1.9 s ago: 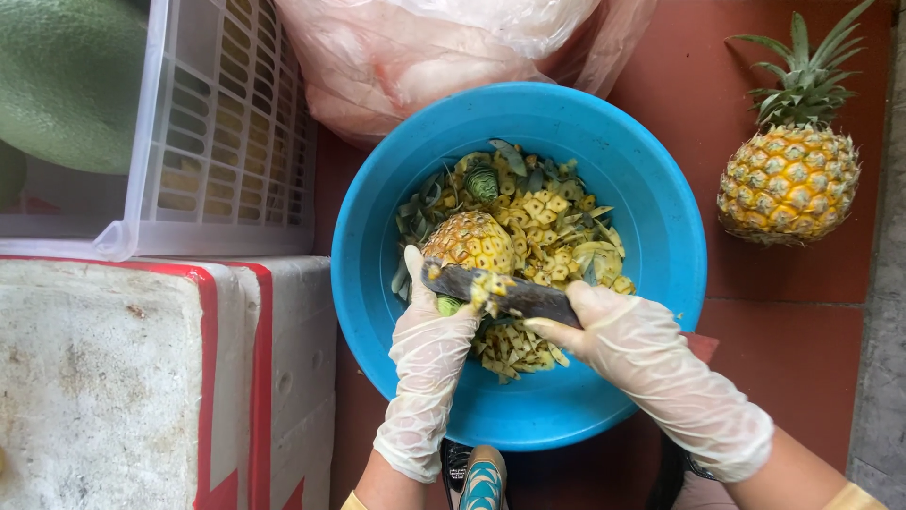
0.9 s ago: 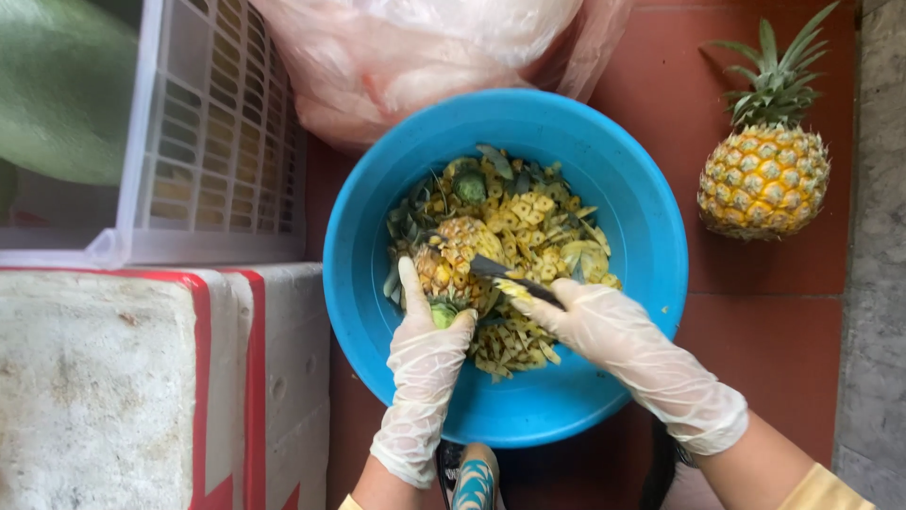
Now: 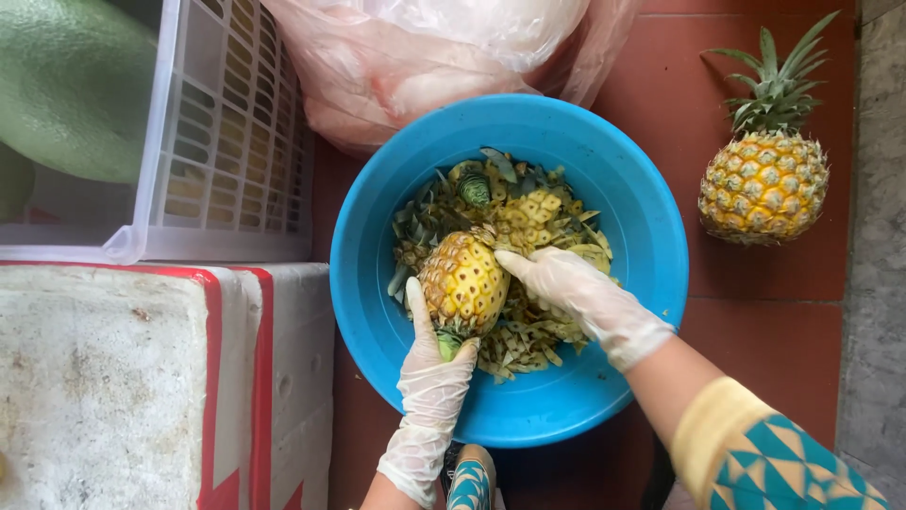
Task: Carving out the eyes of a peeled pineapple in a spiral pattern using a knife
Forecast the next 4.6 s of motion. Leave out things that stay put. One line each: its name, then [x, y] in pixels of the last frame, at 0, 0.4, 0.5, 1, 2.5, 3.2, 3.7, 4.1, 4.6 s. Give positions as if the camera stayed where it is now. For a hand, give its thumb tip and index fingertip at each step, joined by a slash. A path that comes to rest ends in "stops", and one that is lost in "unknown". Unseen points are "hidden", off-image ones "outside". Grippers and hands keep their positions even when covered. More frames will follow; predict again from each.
partly peeled pineapple with trimmed stem: [463, 283] [460, 268] [459, 261] [463, 272] [457, 265] [453, 254] [457, 261] stops
dark-bladed knife with reddish handle: [511, 258] [539, 278] [548, 319] [540, 291] [558, 330] [546, 300] [514, 251] [550, 305] [540, 293]
left hand: [477, 342]/[412, 280] [475, 309]/[404, 260] [473, 300]/[403, 256] [478, 306]/[408, 262] [469, 321]/[400, 277] [456, 303]/[398, 259] [466, 296]/[404, 253] [466, 302]/[405, 258] [469, 306]/[405, 262]
right hand: [506, 253]/[537, 282] [534, 285]/[561, 335] [537, 330]/[572, 345] [526, 302]/[562, 321] [561, 350]/[587, 352] [532, 323]/[577, 314] [495, 270]/[539, 278] [535, 321]/[575, 331] [534, 320]/[539, 300]

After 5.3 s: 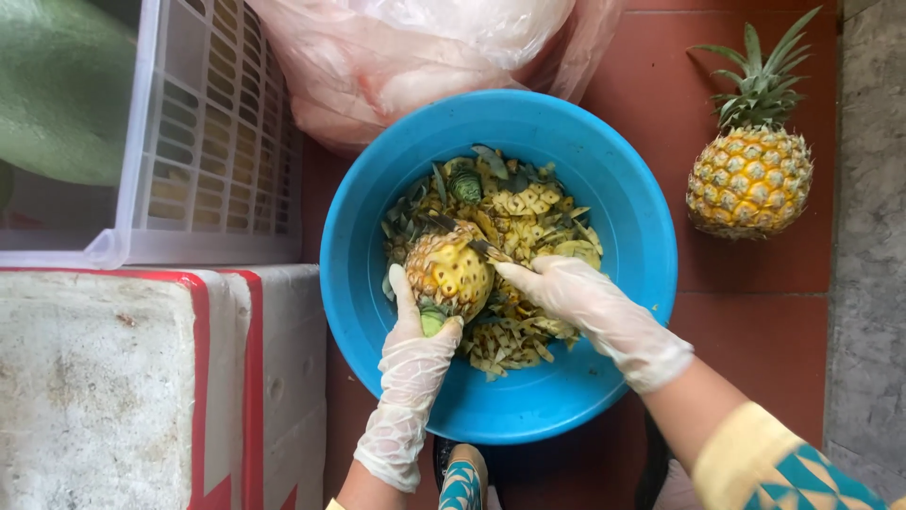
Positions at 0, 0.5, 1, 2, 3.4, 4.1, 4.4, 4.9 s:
dark-bladed knife with reddish handle: [504, 259] [529, 291] [518, 289] [527, 271] [556, 343] [518, 295] [528, 293] [524, 279]
left hand: [463, 321]/[395, 269] [452, 319]/[392, 271] [455, 309]/[396, 267] [444, 345]/[379, 298] [446, 330]/[392, 260] [458, 314]/[406, 257] [458, 321]/[401, 262] [456, 321]/[398, 262]
right hand: [503, 262]/[534, 277] [531, 301]/[559, 341] [498, 307]/[543, 312] [525, 268]/[549, 320] [549, 371]/[578, 350] [504, 309]/[548, 317] [512, 308]/[553, 318] [528, 310]/[533, 292]

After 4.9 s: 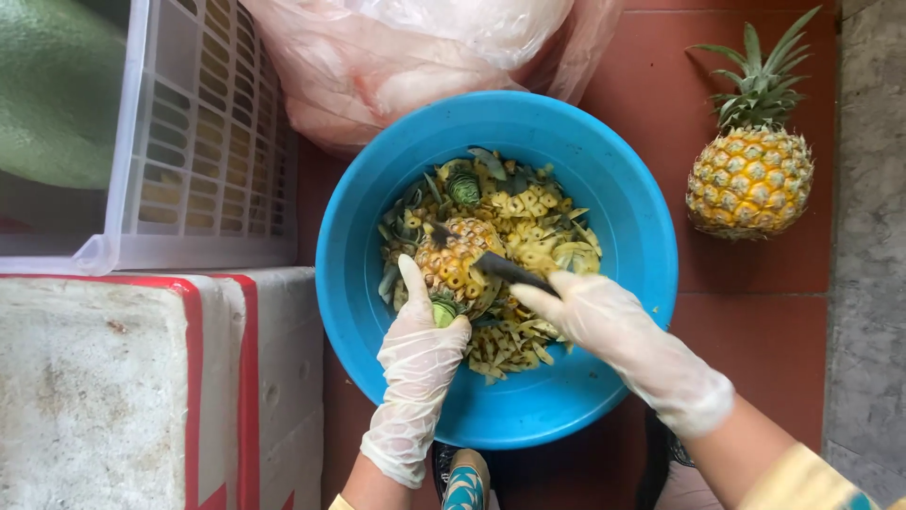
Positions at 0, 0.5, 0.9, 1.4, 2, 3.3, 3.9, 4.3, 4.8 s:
dark-bladed knife with reddish handle: [529, 280] [527, 271] [524, 264] [549, 277] [555, 337] [553, 301] [517, 257] [550, 336] [538, 271]
left hand: [461, 323]/[403, 265] [464, 329]/[406, 268] [466, 330]/[407, 267] [448, 347]/[399, 283] [466, 323]/[400, 287] [468, 330]/[405, 285] [462, 336]/[406, 286] [456, 343]/[405, 293] [456, 340]/[405, 296]
right hand: [533, 312]/[538, 293] [514, 280]/[545, 299] [519, 271]/[553, 292] [546, 264]/[561, 326] [549, 367]/[580, 347] [531, 315]/[573, 328] [526, 265]/[553, 300] [555, 343]/[577, 366] [539, 273]/[560, 322]

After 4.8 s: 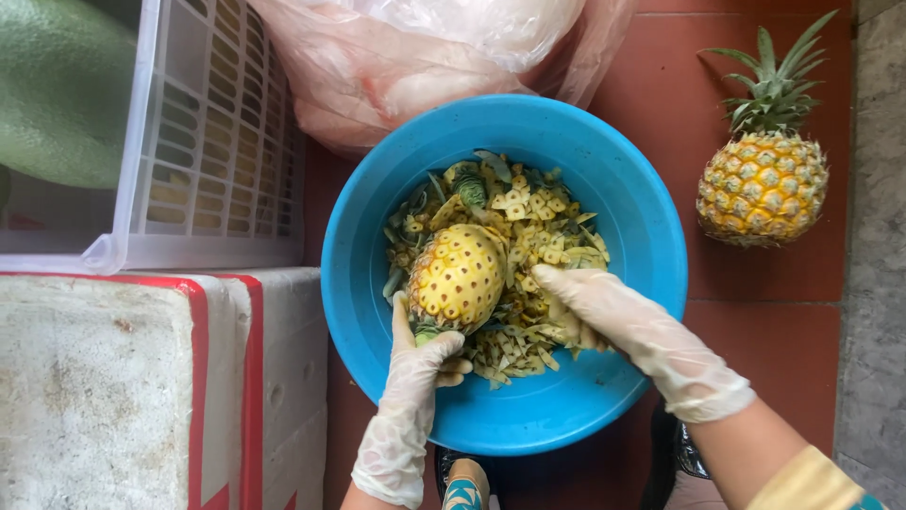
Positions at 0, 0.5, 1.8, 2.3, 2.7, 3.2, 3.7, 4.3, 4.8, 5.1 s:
dark-bladed knife with reddish handle: [539, 269] [560, 341] [542, 313] [542, 318] [517, 294] [501, 250] [508, 270] [507, 253] [496, 255] [491, 250]
left hand: [456, 338]/[405, 294] [476, 319]/[400, 259] [473, 299]/[407, 256] [467, 313]/[409, 263] [466, 317]/[407, 265] [467, 328]/[409, 269] [468, 330]/[413, 271] [462, 351]/[411, 281] [458, 340]/[410, 282] [458, 342]/[408, 283]
right hand: [540, 271]/[561, 322] [561, 358]/[581, 355] [519, 333]/[565, 334] [534, 339]/[561, 329] [507, 306]/[543, 317] [512, 267]/[542, 302] [505, 278]/[533, 292] [513, 263]/[542, 315] [505, 263]/[530, 313] [502, 258]/[528, 310]

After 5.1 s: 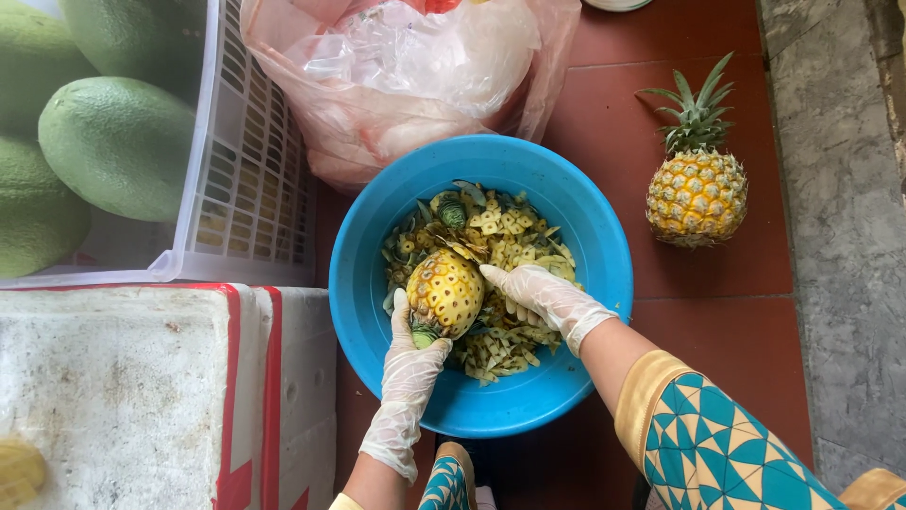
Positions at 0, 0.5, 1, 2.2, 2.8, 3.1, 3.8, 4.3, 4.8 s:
partly peeled pineapple with trimmed stem: [444, 295] [442, 295] [440, 285] [427, 305] [446, 305] [429, 293] [429, 293] [443, 297] [427, 293]
dark-bladed knife with reddish handle: [474, 261] [477, 261] [538, 278] [522, 346] [484, 261] [528, 340] [529, 341] [528, 307] [505, 320]
left hand: [447, 337]/[403, 290] [448, 345]/[403, 293] [445, 328]/[376, 287] [424, 369]/[370, 309] [448, 374]/[387, 312] [443, 361]/[382, 308] [431, 357]/[381, 311] [449, 362]/[392, 308] [439, 360]/[382, 308]
right hand: [484, 267]/[510, 313] [482, 265]/[510, 308] [546, 272]/[554, 329] [522, 371]/[550, 364] [494, 273]/[514, 306] [529, 363]/[551, 354] [530, 364]/[556, 356] [531, 328]/[552, 338] [500, 342]/[534, 333]

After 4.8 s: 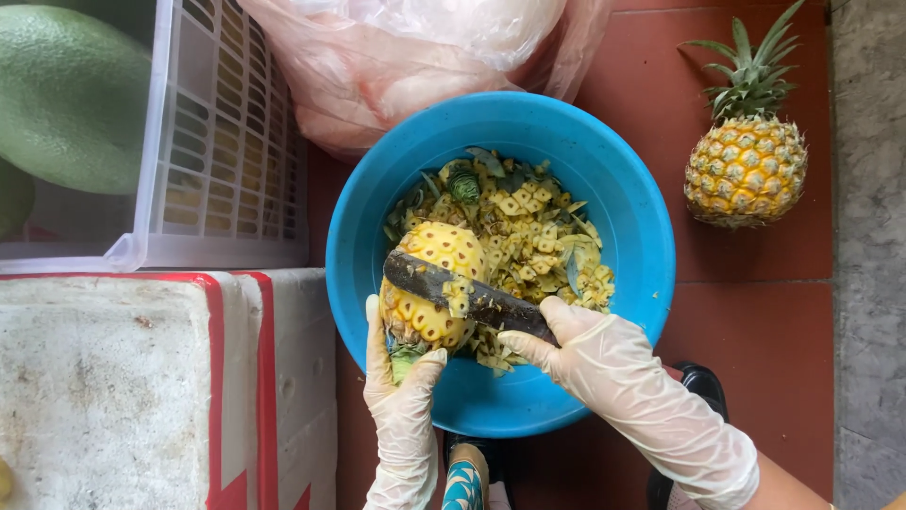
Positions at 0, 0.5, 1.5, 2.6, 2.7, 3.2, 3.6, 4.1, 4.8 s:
partly peeled pineapple with trimmed stem: [432, 288] [452, 291] [434, 287] [460, 257] [459, 260] [458, 270] [460, 276] [453, 292] [457, 294]
dark-bladed knife with reddish handle: [520, 317] [560, 326] [576, 318] [557, 320] [542, 307] [535, 302] [536, 307] [529, 295] [517, 270]
left hand: [446, 365]/[380, 303] [462, 371]/[395, 303] [439, 358]/[373, 280] [458, 309]/[406, 248] [466, 304]/[413, 246] [458, 310]/[407, 255] [453, 320]/[409, 262] [447, 353]/[408, 286] [444, 360]/[406, 291]
right hand: [514, 344]/[552, 332] [558, 348]/[574, 336] [587, 303]/[573, 367] [553, 347]/[585, 333] [528, 322]/[570, 324] [520, 309]/[557, 320] [517, 307]/[549, 326] [517, 303]/[546, 328] [517, 259]/[530, 315]

